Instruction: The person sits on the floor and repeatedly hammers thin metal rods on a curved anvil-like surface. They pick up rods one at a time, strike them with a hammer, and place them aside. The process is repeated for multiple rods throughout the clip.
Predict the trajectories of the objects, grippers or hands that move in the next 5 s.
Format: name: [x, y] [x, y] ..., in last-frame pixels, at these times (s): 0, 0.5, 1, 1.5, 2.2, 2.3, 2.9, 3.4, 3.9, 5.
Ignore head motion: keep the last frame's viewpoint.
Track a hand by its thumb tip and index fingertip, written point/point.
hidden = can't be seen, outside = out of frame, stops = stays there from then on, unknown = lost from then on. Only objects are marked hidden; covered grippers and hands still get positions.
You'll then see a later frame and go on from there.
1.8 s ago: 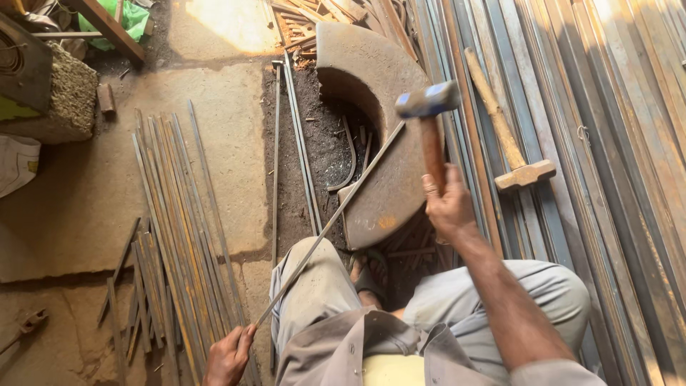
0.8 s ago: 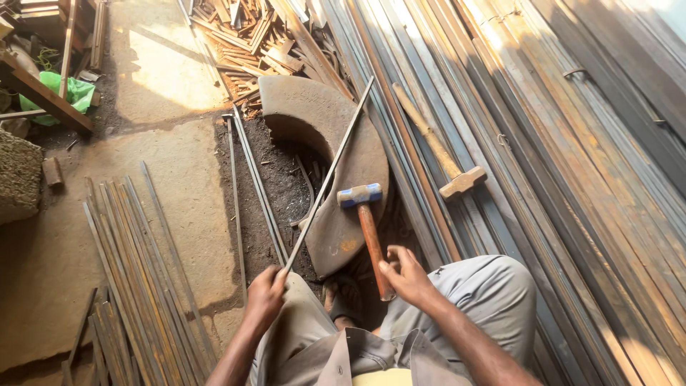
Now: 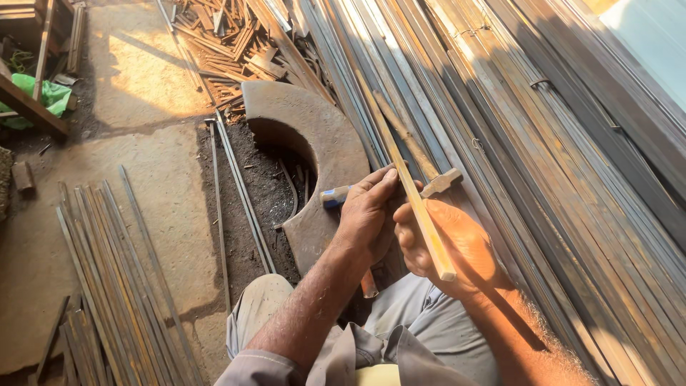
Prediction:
blue-headed hammer with reddish handle: [341, 202] [341, 202] [341, 202] [327, 219] [318, 187] [327, 173] [314, 187] [338, 225] stops
thin square metal rod: [402, 172] [401, 168] [306, 208] [314, 192] [317, 190] [317, 189] [312, 194] [305, 202] [326, 213] [404, 171]
left hand: [390, 170]/[408, 167] [390, 163]/[407, 159] [285, 267]/[292, 271] [276, 259]/[278, 274] [274, 256]/[276, 274] [278, 254]/[278, 273] [263, 275]/[264, 292] [253, 295]/[248, 310] [321, 256]/[324, 263] [401, 178]/[407, 168]
right hand: [440, 210]/[402, 216] [435, 199]/[406, 213] [337, 270]/[341, 257] [353, 242]/[355, 245] [347, 221]/[353, 207] [350, 212]/[359, 200] [335, 212]/[345, 202] [331, 237]/[342, 246] [360, 266]/[353, 271] [446, 209]/[407, 221]

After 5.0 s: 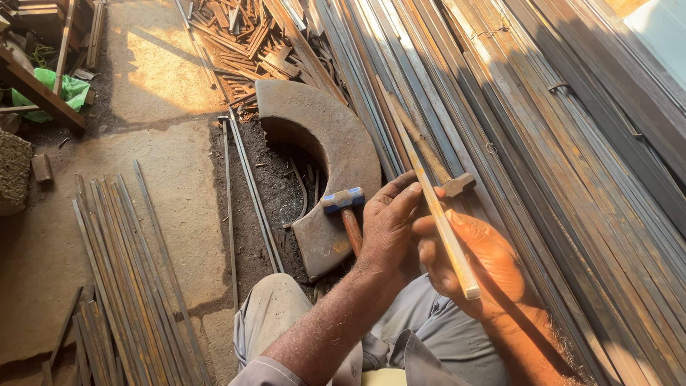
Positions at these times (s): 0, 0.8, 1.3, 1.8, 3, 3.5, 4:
thin square metal rod: [421, 177] [346, 200] [317, 203] [317, 206] [312, 206] [363, 212] [421, 180]
left hand: [418, 184]/[424, 173] [338, 223]/[347, 229] [256, 297]/[262, 305] [257, 303]/[258, 314] [262, 296]/[268, 307] [364, 243]/[371, 246] [405, 179]/[433, 176]
right hand: [463, 218]/[423, 228] [372, 278]/[370, 281] [354, 256]/[366, 246] [360, 237]/[363, 240] [345, 242]/[354, 253] [401, 261]/[392, 267] [464, 229]/[422, 232]

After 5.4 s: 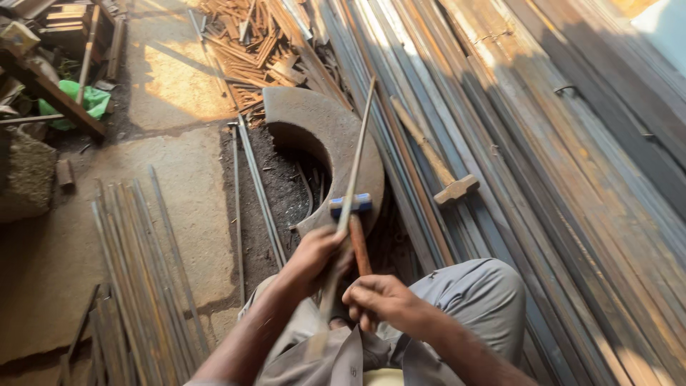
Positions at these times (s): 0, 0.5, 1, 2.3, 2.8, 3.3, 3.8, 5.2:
blue-headed hammer with reddish handle: [357, 235] [357, 235] [357, 235] [368, 265] [375, 180] [361, 202] [366, 196] [358, 227]
thin square metal rod: [347, 206] [327, 248] [230, 142] [247, 327] [244, 335] [243, 338] [242, 341] [410, 212]
left hand: [346, 228]/[349, 239] [266, 353]/[264, 349] [269, 242]/[254, 222] [191, 385]/outside [196, 385]/outside outside outside [399, 194]/[412, 196]
right hand: [358, 288]/[349, 297] [326, 228]/[323, 231] [200, 136]/[189, 102] [363, 274]/[365, 273] [368, 207]/[378, 194] [361, 218]/[369, 207] [363, 211]/[372, 203] [434, 238]/[407, 250]

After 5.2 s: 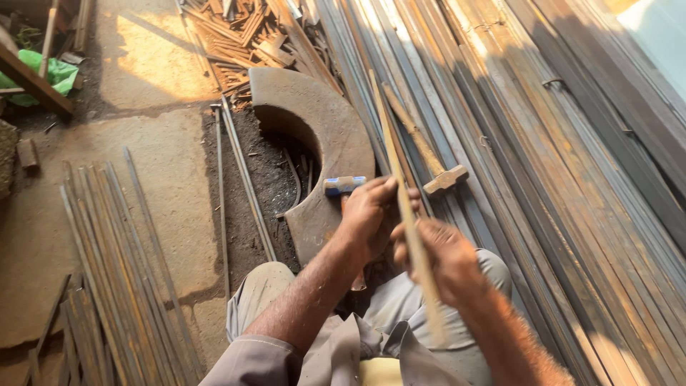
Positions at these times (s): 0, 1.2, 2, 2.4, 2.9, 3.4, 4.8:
thin square metal rod: [403, 198] [322, 204] [114, 359] hidden hidden hidden hidden
metal rod with block-shaped end: [223, 214] [223, 214] [223, 214] [223, 214] [176, 249] [178, 240] [207, 247]
left hand: [392, 180]/[405, 183] [317, 223]/[319, 236] outside outside/[174, 382] [231, 308]/[221, 313] [213, 298]/[228, 312] outside
right hand: [428, 225]/[400, 237] [348, 272]/[340, 274] [378, 273]/[377, 260] [377, 284]/[377, 272] [415, 268]/[416, 259] [408, 271]/[411, 263] [416, 257]/[414, 249]

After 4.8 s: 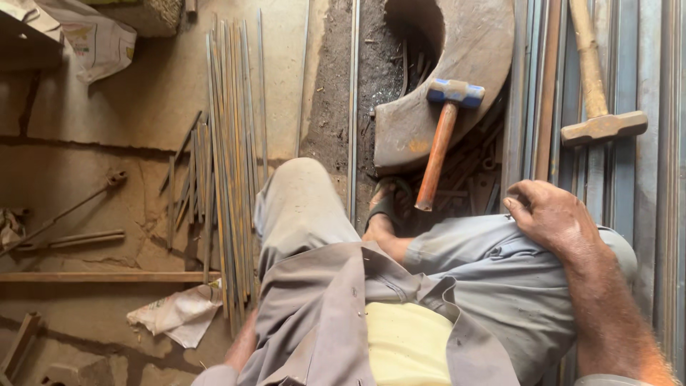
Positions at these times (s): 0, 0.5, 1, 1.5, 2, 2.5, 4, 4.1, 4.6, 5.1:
blue-headed hammer with reddish handle: [444, 131] [444, 131] [444, 131] [444, 131] [444, 131] [444, 131] [444, 131] [444, 131] [450, 129] [437, 168]
thin grey metal rod: [355, 123] [355, 123] [356, 104] [358, 101] [356, 102] [349, 70] [349, 199] [316, 212] [260, 227] [258, 229]
left hand: [285, 288]/[281, 294] [282, 205]/[274, 209] [363, 174]/[364, 176] [358, 173]/[359, 173] [362, 162]/[357, 165] [353, 146]/[353, 154] [266, 248]/[265, 266] [281, 224]/[282, 238] [272, 215]/[265, 228] [273, 213]/[259, 235]
right hand: [509, 203]/[512, 195] [523, 191]/[530, 180] [539, 233]/[558, 218] [534, 230]/[559, 220] [539, 230]/[558, 219] [535, 226]/[554, 214] [391, 118]/[376, 128] [351, 157]/[331, 173] [427, 148]/[461, 142] [431, 162]/[432, 171]

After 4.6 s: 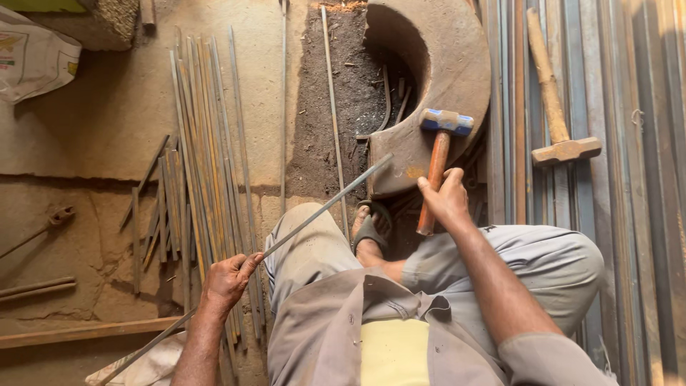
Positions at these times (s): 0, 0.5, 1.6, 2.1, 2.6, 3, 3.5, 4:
blue-headed hammer with reddish handle: [439, 157] [432, 194] [436, 153] [427, 159] [417, 154] [432, 153] [444, 171] [441, 172]
thin grey metal rod: [252, 264] [249, 265] [252, 265] [254, 264] [256, 263] [249, 264] [164, 260] [146, 186]
left hand: [266, 250]/[256, 264] [265, 248]/[249, 271] [267, 252]/[249, 275] [265, 249]/[258, 274] [262, 249]/[259, 257] [262, 244]/[247, 276] [202, 211]/[192, 232] [44, 194]/[78, 194]
right hand: [417, 174]/[448, 167] [425, 188]/[424, 196] [424, 178]/[431, 165] [422, 183]/[431, 172] [413, 182]/[420, 167] [424, 170]/[438, 153] [428, 180]/[438, 186] [423, 190]/[436, 188]

